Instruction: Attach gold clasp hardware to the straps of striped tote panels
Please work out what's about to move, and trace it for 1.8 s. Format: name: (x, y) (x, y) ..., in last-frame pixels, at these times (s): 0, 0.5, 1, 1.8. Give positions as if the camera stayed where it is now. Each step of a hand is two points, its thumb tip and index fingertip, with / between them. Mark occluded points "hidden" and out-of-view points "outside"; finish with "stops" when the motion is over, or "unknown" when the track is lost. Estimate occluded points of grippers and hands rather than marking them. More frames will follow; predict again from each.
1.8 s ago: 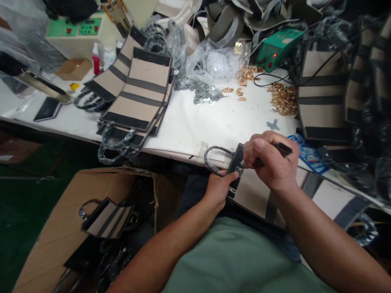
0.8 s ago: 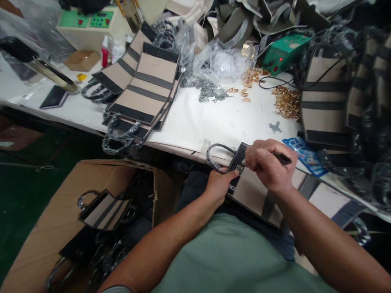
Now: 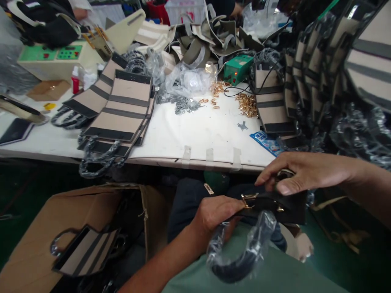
striped tote panel with wrapped handles: (275, 210) (279, 202) (258, 186) (260, 172)
hand tool with wrapped grip: (285, 176) (277, 159) (232, 147) (231, 154)
gold clasp on black tab: hidden (246, 154) (219, 139) (220, 134)
left hand: (240, 217)/(253, 207) (237, 207)/(245, 200) (221, 171)/(220, 173) (222, 166)/(219, 169)
right hand: (278, 193)/(260, 185) (255, 177)/(254, 175) (225, 149)/(222, 144) (219, 149)/(224, 161)

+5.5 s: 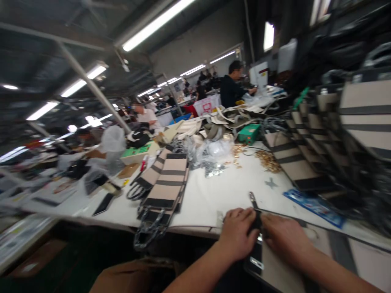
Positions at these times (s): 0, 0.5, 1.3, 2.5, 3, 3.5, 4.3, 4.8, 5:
striped tote panel with wrapped handles: (318, 260) (338, 283) (325, 275) (330, 285) (330, 288) (323, 243) (329, 252) (331, 277) (329, 277)
small silver backing plate: hidden hidden (275, 183) (259, 213) (260, 214) hidden hidden (264, 215) (265, 219)
left hand: (262, 236)/(260, 216) (260, 233)/(259, 214) (262, 234)/(261, 214) (263, 235)/(257, 211) (263, 234)/(262, 219) (260, 237)/(259, 220) (253, 219)/(262, 214) (260, 219)/(263, 215) (261, 218)/(263, 215)
right hand: (274, 238)/(265, 229) (258, 194)/(267, 195) (280, 184)/(277, 184) (263, 214)/(258, 217) (264, 215)/(261, 216) (264, 223)/(262, 226) (262, 220)/(255, 221) (269, 222)/(268, 224) (269, 222)/(268, 225)

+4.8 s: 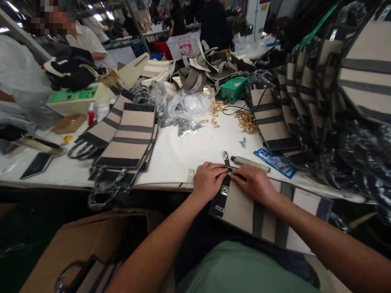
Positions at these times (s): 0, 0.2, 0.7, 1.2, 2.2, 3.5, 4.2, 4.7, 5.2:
striped tote panel with wrapped handles: (270, 210) (268, 209) (266, 204) (268, 209) (276, 211) (265, 205) (260, 214) stops
hand tool with wrapped grip: (251, 164) (251, 164) (251, 164) (251, 164) (240, 157) (234, 165) (233, 160) (227, 156) (226, 163)
right hand: (233, 176)/(232, 178) (233, 176)/(231, 178) (232, 176)/(230, 177) (233, 175)/(231, 175) (236, 157)/(232, 155) (226, 160)/(229, 170) (223, 151)/(229, 163) (215, 153)/(223, 163) (213, 160)/(221, 169)

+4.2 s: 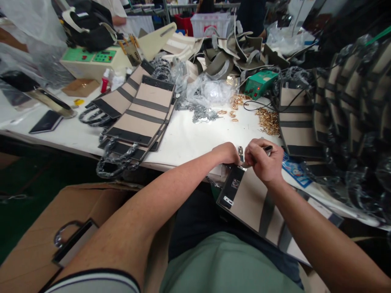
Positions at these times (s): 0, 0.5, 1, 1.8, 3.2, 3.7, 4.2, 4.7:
hand tool with wrapped grip: (260, 154) (254, 148) (249, 155) (262, 153) hidden hidden outside (263, 170)
right hand: (251, 142)/(253, 156) (241, 143)/(245, 155) (235, 150)/(240, 161) (250, 146)/(253, 160) unknown

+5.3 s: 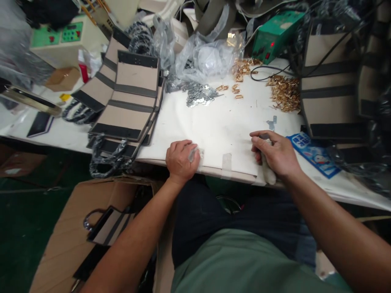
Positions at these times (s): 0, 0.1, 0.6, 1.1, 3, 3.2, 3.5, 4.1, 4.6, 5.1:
striped tote panel with wrapped handles: (129, 96) (129, 96) (129, 96) (121, 105) (184, 199) (202, 202) (198, 213) (212, 224) (213, 216) (214, 191)
hand tool with wrapped grip: (267, 167) (268, 167) (265, 174) (262, 175) hidden hidden hidden hidden hidden hidden
gold clasp on black tab: hidden hidden hidden hidden hidden hidden hidden hidden (246, 158) (240, 139)
left hand: (197, 151)/(197, 146) (197, 151)/(197, 146) (193, 155)/(194, 151) (107, 143)/(89, 135) outside/(113, 240) (123, 242)/(147, 214) (206, 180)/(204, 168) (228, 196)/(230, 197) (244, 192)/(251, 169) (234, 159)/(240, 151)
right hand: (252, 139)/(250, 137) (252, 139)/(251, 137) (251, 141)/(249, 139) (254, 142)/(249, 139) (219, 180)/(223, 178) (227, 201)/(227, 192) (230, 245)/(221, 221) (268, 236)/(253, 215) (273, 227)/(261, 229) (269, 198)/(266, 210)

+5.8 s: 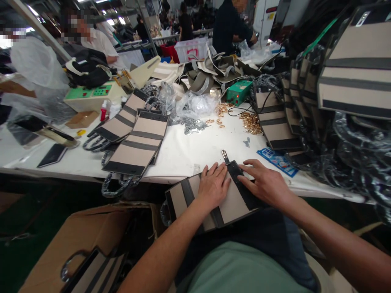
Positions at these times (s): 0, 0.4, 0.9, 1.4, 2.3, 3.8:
small silver backing plate: hidden hidden hidden (247, 141) (229, 168) (233, 167)
left hand: (229, 180)/(229, 168) (229, 181)/(229, 168) (229, 182)/(229, 168) (228, 182)/(228, 167) (229, 181)/(228, 166) (231, 170)/(232, 168)
right hand: (243, 178)/(240, 169) (236, 178)/(232, 167) (236, 173)/(233, 164) (245, 145)/(245, 142) (233, 166)/(231, 167) (237, 166)/(237, 171)

